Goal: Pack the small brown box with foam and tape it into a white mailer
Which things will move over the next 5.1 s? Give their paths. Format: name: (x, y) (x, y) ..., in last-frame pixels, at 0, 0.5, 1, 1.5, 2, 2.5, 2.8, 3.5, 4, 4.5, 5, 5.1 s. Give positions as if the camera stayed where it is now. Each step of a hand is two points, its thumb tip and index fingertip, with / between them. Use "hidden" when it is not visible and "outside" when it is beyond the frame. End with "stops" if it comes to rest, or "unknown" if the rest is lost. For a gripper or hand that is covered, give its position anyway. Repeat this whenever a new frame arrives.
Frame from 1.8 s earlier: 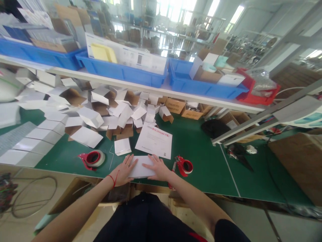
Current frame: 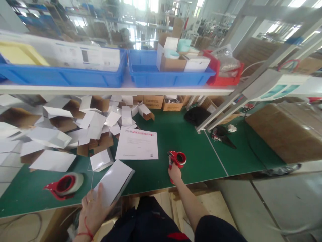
white SF mailer envelope: (137, 145) (138, 145) (132, 144) (135, 140) (153, 167) (122, 191) (124, 188) (118, 187) stops
red tape dispenser with thin roll: (177, 159) (184, 157) stops
right hand: (171, 168)/(172, 166) (160, 156)/(163, 155) (144, 154)/(149, 148) (148, 154)/(145, 151) (176, 154)/(174, 153) (143, 171)/(141, 163) (116, 198)/(119, 179) (116, 198)/(128, 178) (114, 195)/(128, 180) (114, 195)/(128, 180) (119, 194)/(130, 177) (115, 195)/(128, 178)

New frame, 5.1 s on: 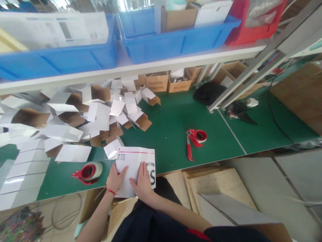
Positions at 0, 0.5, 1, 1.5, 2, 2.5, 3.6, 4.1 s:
white SF mailer envelope: (134, 171) (130, 172) (138, 173) (137, 172) (134, 173) (133, 173) (122, 177) (136, 172)
left hand: (126, 166)/(118, 163) (121, 165)/(118, 164) (129, 167)/(119, 163) (128, 170)/(117, 164) (125, 168)/(125, 169) (119, 171)/(122, 174) (110, 174)/(117, 176) (119, 173)/(124, 172)
right hand: (133, 179)/(141, 163) (129, 176)/(139, 166) (137, 176)/(145, 161) (134, 175)/(137, 162) (134, 171)/(141, 158) (131, 171)/(140, 158) (132, 166)/(138, 159) (130, 177)/(139, 164)

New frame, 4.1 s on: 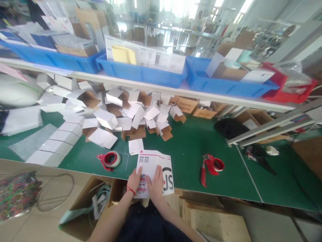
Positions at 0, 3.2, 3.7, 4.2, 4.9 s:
left hand: (139, 168)/(141, 169) (143, 182)/(140, 176) (134, 189)/(139, 184) (142, 188)/(140, 178) (139, 186)/(140, 178)
right hand: (148, 176)/(158, 167) (152, 178)/(160, 165) stops

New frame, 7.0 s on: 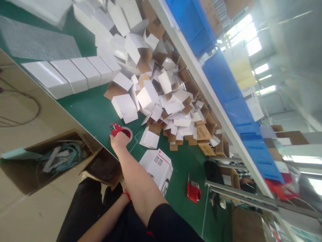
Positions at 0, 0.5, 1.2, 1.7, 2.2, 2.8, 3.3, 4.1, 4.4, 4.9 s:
white SF mailer envelope: hidden (156, 183) (158, 179) (163, 183) (166, 185) (163, 184) (165, 183) (163, 184) (162, 183) (159, 182)
red tape dispenser with thick roll: (122, 133) (165, 168) (178, 186) (179, 183) (179, 183) (176, 181) (179, 187) (174, 182) stops
right hand: (110, 135)/(118, 135) (163, 171)/(160, 166) (180, 192)/(173, 187) (180, 187)/(172, 181) (179, 188)/(172, 182) (173, 184)/(169, 181) (177, 190)/(175, 189) (168, 181)/(169, 180) (168, 181)/(169, 180) (169, 182)/(170, 183)

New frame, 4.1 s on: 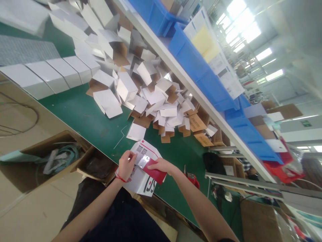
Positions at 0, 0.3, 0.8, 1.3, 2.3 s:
red tape dispenser with thick roll: (154, 169) (155, 170) (156, 171) (152, 168) (148, 166)
left hand: (136, 154)/(134, 158) (136, 155)/(133, 159) (135, 155)/(133, 160) (130, 152)/(129, 157) (130, 152)/(129, 155)
right hand: (148, 168)/(150, 169) (148, 169)/(150, 169) (150, 170)/(152, 172) (145, 167)/(148, 167) (141, 165)/(143, 163)

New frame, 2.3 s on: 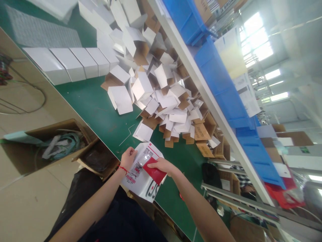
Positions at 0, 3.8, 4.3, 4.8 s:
white SF mailer envelope: (142, 173) (126, 158) stops
red tape dispenser with thick roll: (154, 169) (141, 157) hidden hidden
left hand: (137, 151)/(135, 155) (122, 138)/(123, 132) (120, 136)/(120, 134) (121, 136)/(121, 135)
right hand: (148, 167)/(149, 166) (137, 157)/(141, 157) unknown

